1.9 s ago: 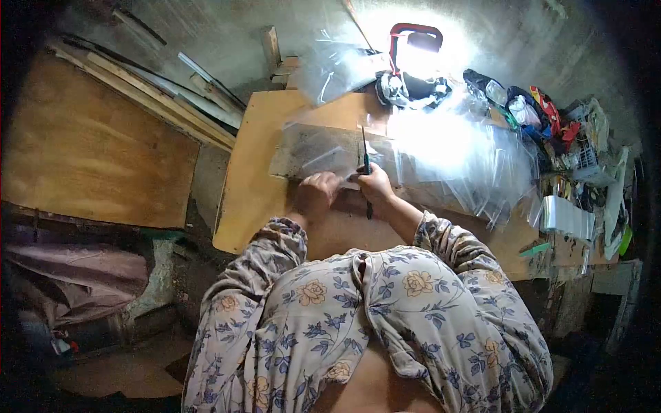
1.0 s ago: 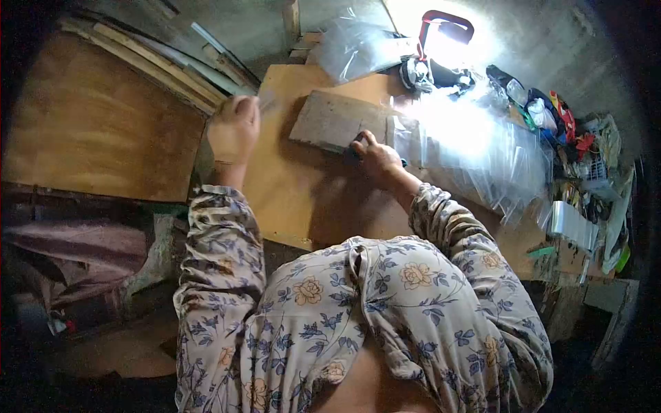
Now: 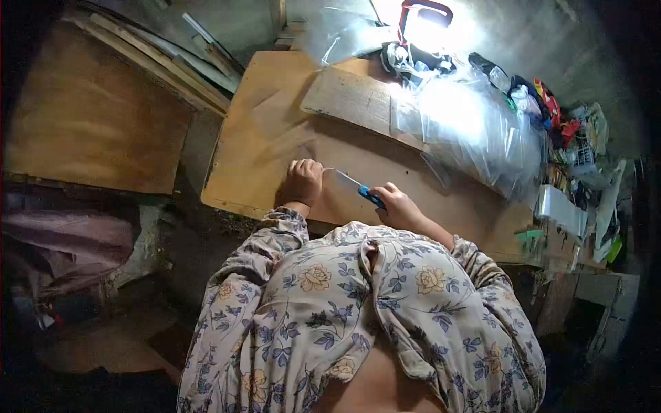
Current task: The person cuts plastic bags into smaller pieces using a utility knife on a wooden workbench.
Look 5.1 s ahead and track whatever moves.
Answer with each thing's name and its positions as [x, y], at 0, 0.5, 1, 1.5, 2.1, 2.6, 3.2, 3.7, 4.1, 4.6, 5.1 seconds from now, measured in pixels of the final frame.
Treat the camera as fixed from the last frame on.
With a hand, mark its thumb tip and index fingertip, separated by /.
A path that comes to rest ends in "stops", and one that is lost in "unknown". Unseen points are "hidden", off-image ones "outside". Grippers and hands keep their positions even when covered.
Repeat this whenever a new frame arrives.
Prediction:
blue-handled utility knife: [364, 191] [356, 184] [367, 191] [360, 181] [295, 127] [318, 149] [280, 106] [454, 161] [463, 178] [442, 160] [370, 159]
clear plastic bag: [284, 134] [288, 127] [288, 148] [280, 147] [269, 144] [294, 171] [289, 158] [264, 59] [279, 85] [281, 25] [284, 79]
clear plastic bag: hidden hidden hidden hidden hidden hidden hidden hidden hidden [454, 163] [408, 171]
left hand: [322, 171]/[319, 170] [327, 170]/[322, 170] [338, 179]/[326, 159] [339, 187]/[303, 152] [313, 182]/[306, 182] [305, 173]/[273, 145] [299, 172]/[277, 147] [238, 33]/[236, 31] [263, 77]/[262, 72] [259, 28]/[259, 23] [327, 156]/[337, 120]
right hand: [380, 210]/[373, 191] [371, 205]/[365, 186] [383, 213]/[374, 196] [380, 198]/[368, 186] [314, 141]/[306, 131] [343, 161]/[327, 149] [295, 120]/[297, 112] [455, 186]/[463, 166] [456, 194]/[469, 177] [446, 176]/[452, 165] [376, 182]/[383, 162]

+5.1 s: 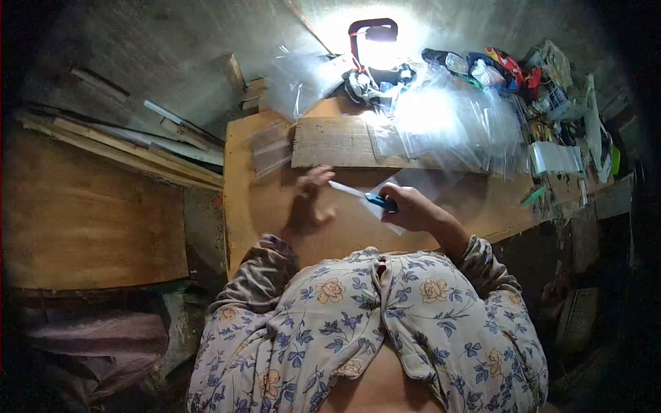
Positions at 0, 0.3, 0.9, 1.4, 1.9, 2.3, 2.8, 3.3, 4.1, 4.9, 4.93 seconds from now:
blue-handled utility knife: [370, 197] [367, 185] [351, 180] [372, 218] [366, 215] [365, 213] [366, 210] [328, 201] [242, 194] [461, 193] [458, 190]
clear plastic bag: [405, 196] [379, 233] [227, 177] [307, 204] [324, 206] [300, 222] [294, 221] [289, 220] [287, 232] [272, 157] [272, 157]
left hand: [333, 207]/[331, 175] [375, 221]/[375, 210] [226, 171]/[223, 170] [329, 225]/[324, 226] [345, 228]/[340, 228] [289, 212]/[256, 206] unknown
right hand: [381, 215]/[381, 196] [382, 219]/[374, 187] [364, 201]/[360, 177] [392, 224]/[382, 212] [381, 222]/[370, 211] [387, 219]/[374, 211] [388, 218]/[375, 208] [351, 203]/[334, 197] [254, 194]/[243, 187] [456, 206]/[464, 191] [453, 203]/[460, 188]

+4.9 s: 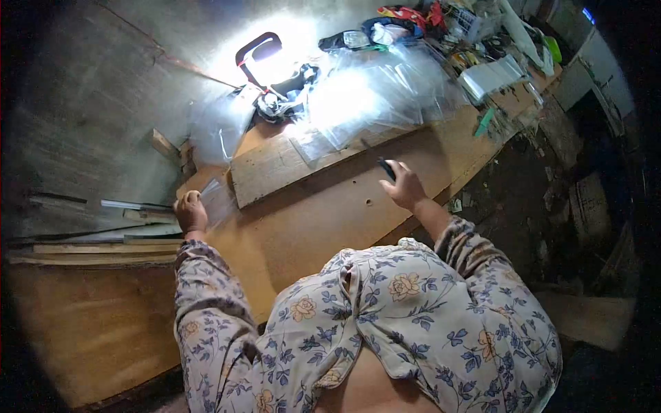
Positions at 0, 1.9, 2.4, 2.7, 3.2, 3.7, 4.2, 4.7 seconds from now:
blue-handled utility knife: [384, 164] [320, 213] [320, 228] [321, 224] [331, 218] [328, 216] [320, 219] [305, 218]
clear plastic bag: hidden [234, 238] [239, 250] [237, 247] [251, 249] stops
left hand: [197, 199]/[197, 195] [254, 238]/[252, 241] [290, 235]/[287, 237] [289, 235]/[286, 237] [316, 235]/[293, 227] unknown
right hand: [384, 178]/[386, 161] [343, 221]/[325, 207] [344, 230]/[326, 221] [345, 226]/[328, 218] [356, 220]/[338, 213] [352, 213]/[334, 208] [343, 214]/[325, 212] [327, 215]/[310, 212]

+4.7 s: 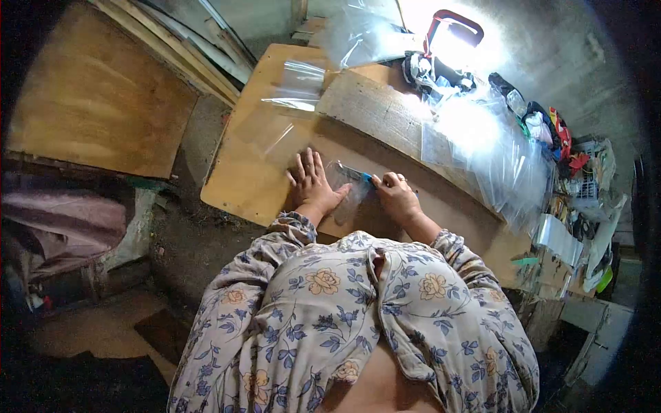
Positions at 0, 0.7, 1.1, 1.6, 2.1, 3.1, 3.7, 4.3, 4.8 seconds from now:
blue-handled utility knife: [366, 177] [312, 131] [339, 169] [307, 135] [364, 137] [451, 217] [412, 173] [398, 190] [389, 205]
clear plastic bag: [298, 157] [298, 156] [316, 178] [332, 190] [280, 114] [297, 85] stops
clear plastic bag: hidden hidden hidden hidden hidden [444, 150] [275, 98] [266, 125] [274, 150]
right hand: [383, 193]/[374, 178] [331, 141]/[324, 130] [358, 178]/[348, 166] [322, 142]/[322, 135] [374, 161]/[375, 142] [445, 234]/[456, 223] [415, 196]/[420, 178] [404, 212]/[404, 192] [404, 226]/[400, 209]

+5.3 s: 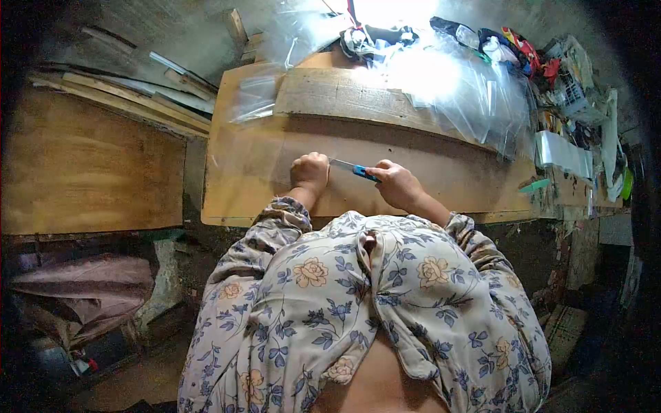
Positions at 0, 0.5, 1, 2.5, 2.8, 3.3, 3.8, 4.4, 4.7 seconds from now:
blue-handled utility knife: [358, 170] [367, 170] [357, 161] [284, 138] [254, 132] [239, 136] [442, 139] [472, 179] [489, 176]
clear plastic bag: [263, 157] [288, 164] [283, 165] [277, 164] [291, 170] [276, 166] [250, 102] stops
left hand: [324, 163]/[320, 165] [342, 177]/[311, 148] [342, 178]/[301, 152] [300, 162]/[276, 148] [310, 168]/[273, 150] [281, 174]/[274, 164] [243, 79]/[244, 75] [441, 127]/[460, 111] [458, 120]/[464, 118]
right hand: [379, 184]/[368, 171] [387, 183]/[378, 172] [377, 171]/[367, 162] [305, 141]/[294, 136] [270, 137]/[263, 133] [258, 138]/[254, 132] [437, 155]/[444, 141] [469, 182]/[475, 178] [486, 179]/[491, 175]

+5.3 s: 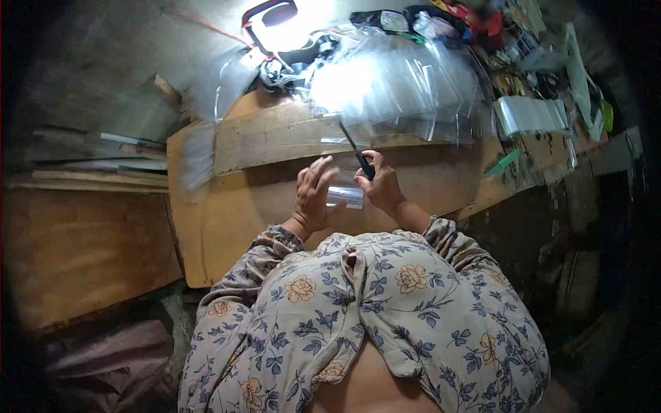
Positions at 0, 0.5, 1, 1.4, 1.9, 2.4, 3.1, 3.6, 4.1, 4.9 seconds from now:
blue-handled utility knife: [360, 158] [288, 163] [259, 200] [297, 211] [302, 207] [307, 201] [259, 186] [259, 197] [262, 200] [228, 199]
clear plastic bag: [342, 181] [226, 198] [179, 213] [221, 212] [241, 215] [244, 213] [232, 209] [249, 218] [279, 219] [262, 224]
left hand: [342, 193]/[337, 181] [160, 171]/[160, 172] [191, 199]/[187, 202] [263, 210]/[263, 212] [282, 216]/[283, 219] [296, 216]/[255, 205] [291, 213]/[253, 203] [298, 226]/[296, 228] [270, 221]/[237, 216] [265, 227]/[228, 225]
right hand: [359, 175]/[365, 155] [296, 186]/[293, 160] [272, 219]/[264, 196] [316, 219]/[302, 206] [322, 214]/[309, 203] [328, 207]/[317, 201] [275, 187]/[265, 185] [269, 196]/[270, 191] [274, 198]/[272, 196] [237, 202]/[238, 192]

